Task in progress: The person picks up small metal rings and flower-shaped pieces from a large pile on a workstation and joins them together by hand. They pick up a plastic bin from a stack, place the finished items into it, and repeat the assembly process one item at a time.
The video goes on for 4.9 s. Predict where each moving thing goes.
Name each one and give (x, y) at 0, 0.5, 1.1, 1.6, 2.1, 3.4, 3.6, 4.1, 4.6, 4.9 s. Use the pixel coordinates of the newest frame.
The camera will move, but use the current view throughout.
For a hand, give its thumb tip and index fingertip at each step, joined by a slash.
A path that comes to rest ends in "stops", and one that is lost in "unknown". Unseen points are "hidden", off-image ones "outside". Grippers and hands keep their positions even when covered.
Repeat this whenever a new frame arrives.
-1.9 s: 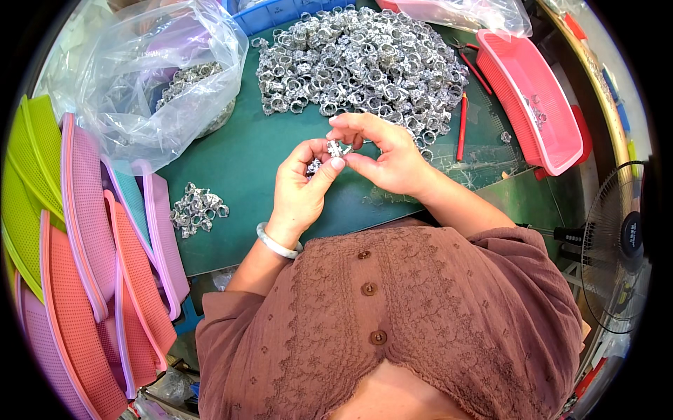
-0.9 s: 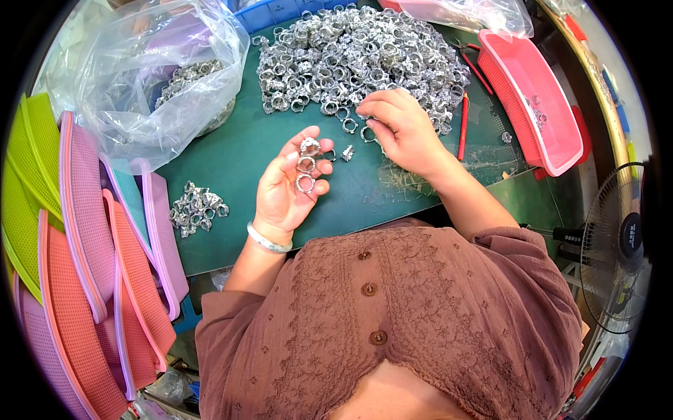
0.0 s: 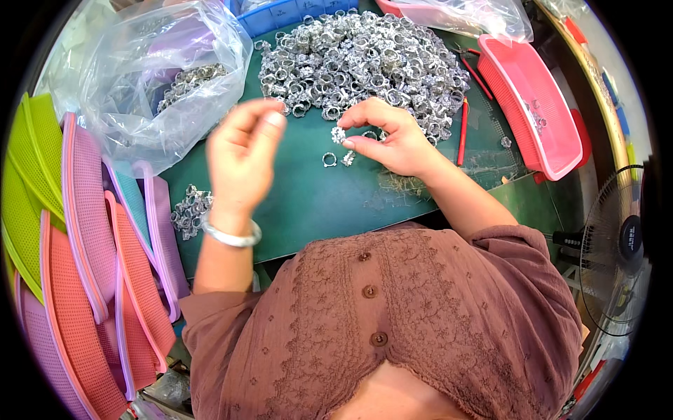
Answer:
silver flower ring: (339, 134) (335, 145) (335, 146) (336, 148) (336, 147) (338, 148) (338, 148) (339, 149) (337, 154) (308, 160)
left hand: (271, 115)/(277, 107) (325, 154)/(333, 147) stops
right hand: (351, 144)/(345, 127) (346, 153)/(341, 136) (346, 154)/(340, 139) (345, 155)/(340, 140) (346, 155)/(340, 140) (345, 160)/(345, 145) (345, 159)/(345, 145) (346, 161)/(345, 142) (353, 160)/(342, 129) (360, 148)/(350, 135)

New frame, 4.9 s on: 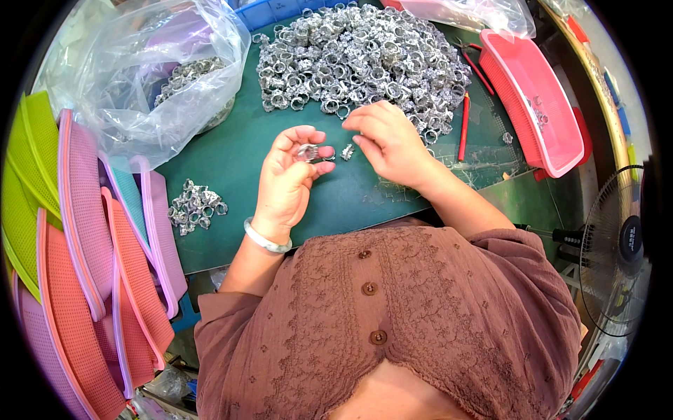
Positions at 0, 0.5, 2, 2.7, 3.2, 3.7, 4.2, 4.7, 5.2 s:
silver flower ring: (307, 153) hidden (313, 165) (307, 167) (311, 173) (315, 169) (308, 167) (295, 178) (303, 187)
silver flower ring: (347, 152) (334, 145) (337, 149) (338, 148) (337, 148) (335, 154) (323, 151) (285, 172) hidden
left hand: (316, 157)/(316, 132) (330, 155)/(334, 146) (340, 163)/(335, 137) (337, 168)/(330, 141) (343, 171)/(333, 152) (339, 161)/(341, 160) (329, 162)/(323, 141) (277, 150)/(293, 156) (302, 158)/(312, 156)
right hand: (360, 142)/(350, 129) (350, 153)/(345, 145) (347, 158)/(343, 141) (348, 156)/(343, 142) (347, 158)/(343, 141) (346, 164)/(338, 129) (351, 156)/(340, 118) (329, 160)/(336, 147) (328, 164)/(315, 135)

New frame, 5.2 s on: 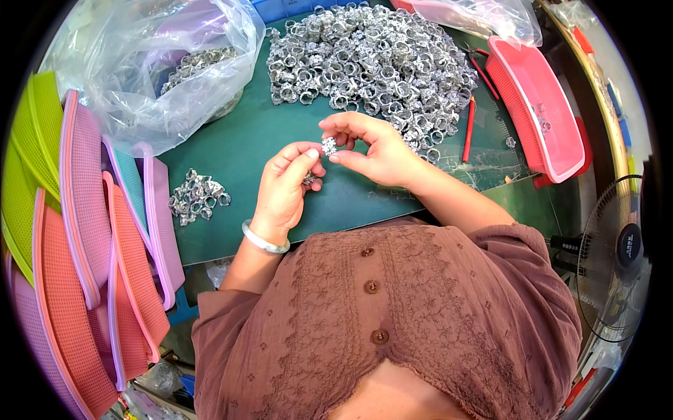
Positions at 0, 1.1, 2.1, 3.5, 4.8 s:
silver flower ring: (329, 146) hidden (339, 149) (344, 141) (345, 145)

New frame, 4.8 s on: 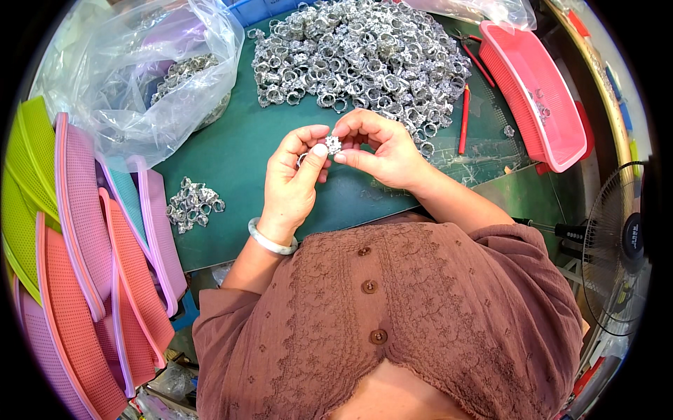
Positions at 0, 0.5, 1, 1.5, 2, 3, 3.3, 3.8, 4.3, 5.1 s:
silver flower ring: (332, 145) (333, 144) (332, 142) (332, 142) (331, 142) (332, 146) (332, 147) (332, 147) (330, 147) (311, 169)
left hand: (320, 146)/(326, 131) (317, 146)/(324, 140) (322, 148)/(324, 143) (321, 150)/(327, 146) (320, 151)/(328, 146) (323, 153)/(330, 148) (323, 153)/(330, 148) (322, 153)/(331, 148) (330, 153)/(334, 148) (301, 147)/(313, 145)
right hand: (340, 157)/(338, 138) (340, 154)/(338, 137) (339, 153)/(337, 136) (339, 154)/(337, 137) (338, 155)/(336, 137) (338, 158)/(337, 141) (339, 159)/(338, 141) (338, 159)/(337, 142) (340, 161)/(336, 140) (340, 106)/(337, 97)

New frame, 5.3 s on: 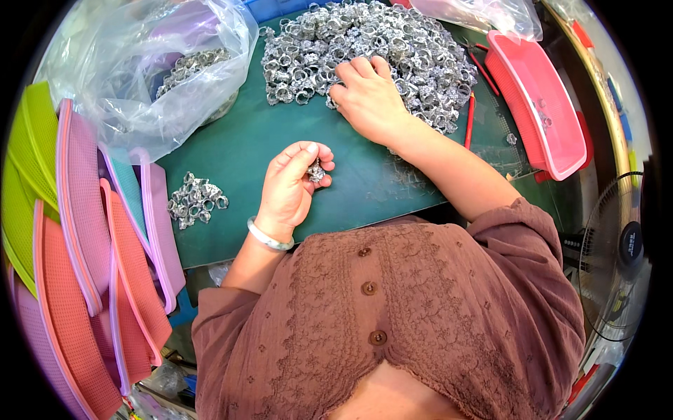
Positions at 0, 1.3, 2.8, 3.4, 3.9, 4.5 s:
silver flower ring: (316, 172) (304, 159) (306, 161) (307, 161) (306, 161) (309, 165)
left hand: (310, 147)/(322, 149) (328, 148)/(332, 143) (330, 150)/(333, 147) (328, 151)/(333, 147) (329, 152)/(332, 146) (331, 153)/(337, 153)
right hand: (343, 101)/(344, 98) (344, 154)/(330, 131) stops

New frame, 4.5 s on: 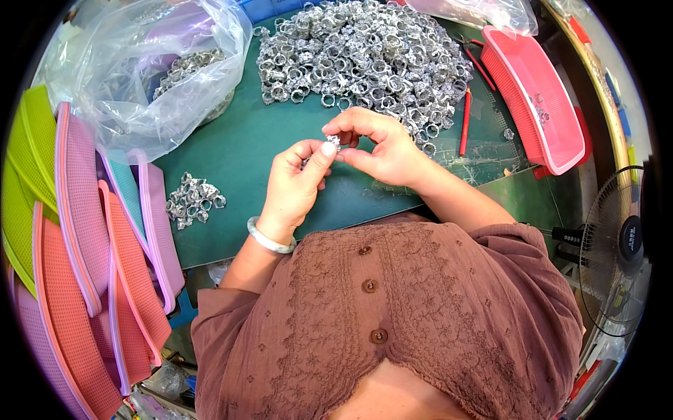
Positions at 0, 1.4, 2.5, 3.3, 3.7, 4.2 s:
silver flower ring: (333, 142) (156, 59) hidden hidden hidden hidden
left hand: (327, 150)/(333, 150) (166, 57)/(162, 52) (319, 134)/(322, 130) (325, 141)/(328, 136) stops
right hand: (341, 155)/(329, 131) (361, 98)/(352, 86) (339, 136)/(335, 126) (342, 144)/(337, 135) (343, 147)/(338, 138) (345, 147)/(344, 141)

